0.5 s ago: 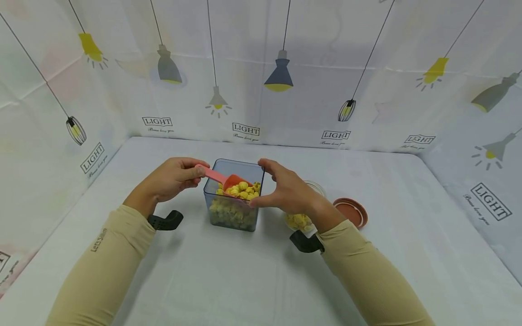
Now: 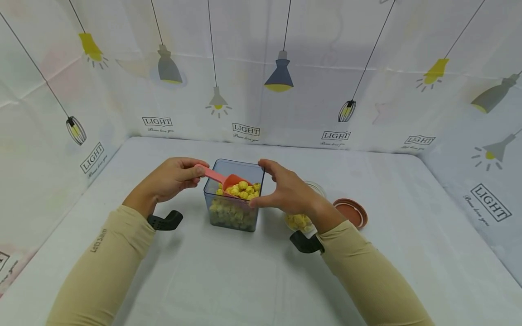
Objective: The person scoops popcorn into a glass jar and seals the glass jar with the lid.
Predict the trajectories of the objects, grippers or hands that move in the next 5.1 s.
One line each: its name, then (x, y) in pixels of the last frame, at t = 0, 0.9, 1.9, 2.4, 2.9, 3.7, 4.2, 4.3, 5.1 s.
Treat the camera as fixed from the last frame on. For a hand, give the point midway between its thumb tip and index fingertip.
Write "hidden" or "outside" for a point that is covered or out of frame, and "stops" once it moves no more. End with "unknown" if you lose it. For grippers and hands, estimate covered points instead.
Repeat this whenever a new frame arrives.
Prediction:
pink plastic scoop: (225, 180) (229, 175) (229, 171) (226, 169) (227, 164) (246, 162) (262, 166) (264, 166) (281, 171)
scoopful of yellow popcorn: (243, 188) (243, 182) (243, 174) (241, 172) (242, 168) (262, 167) (277, 172) (279, 173) (293, 180)
left hand: (214, 168) (211, 165) (211, 162) (208, 160) (208, 155) (225, 150) (241, 152) (244, 153) (267, 155)

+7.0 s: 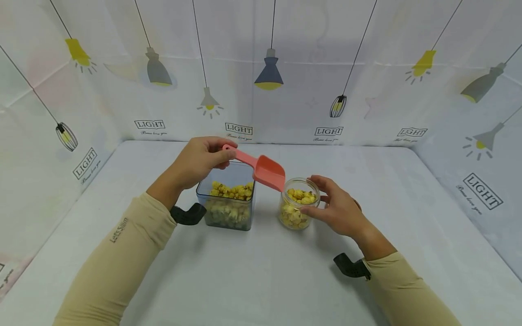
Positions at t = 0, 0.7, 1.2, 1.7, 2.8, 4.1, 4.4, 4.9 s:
pink plastic scoop: (259, 167) (233, 165) (217, 166) (215, 174) (215, 179) stops
left hand: (243, 152) (216, 151) (199, 154) (201, 164) (188, 143) (301, 195) (301, 194) (304, 191)
right hand: (311, 191) (311, 191) (311, 191) (311, 191) (312, 191) (353, 200) (352, 205) (352, 209)

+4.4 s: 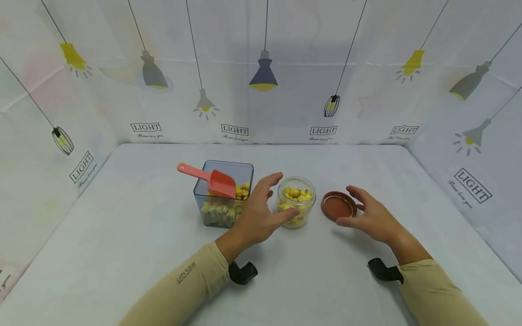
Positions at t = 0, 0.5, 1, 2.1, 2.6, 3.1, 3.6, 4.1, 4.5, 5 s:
round reddish-brown jar lid: (338, 206) (338, 206) (338, 206) (334, 192) (324, 184) (304, 183) (296, 187) stops
right hand: (347, 202) (347, 206) (345, 205) (338, 188) (327, 180) (304, 179) (294, 183) stops

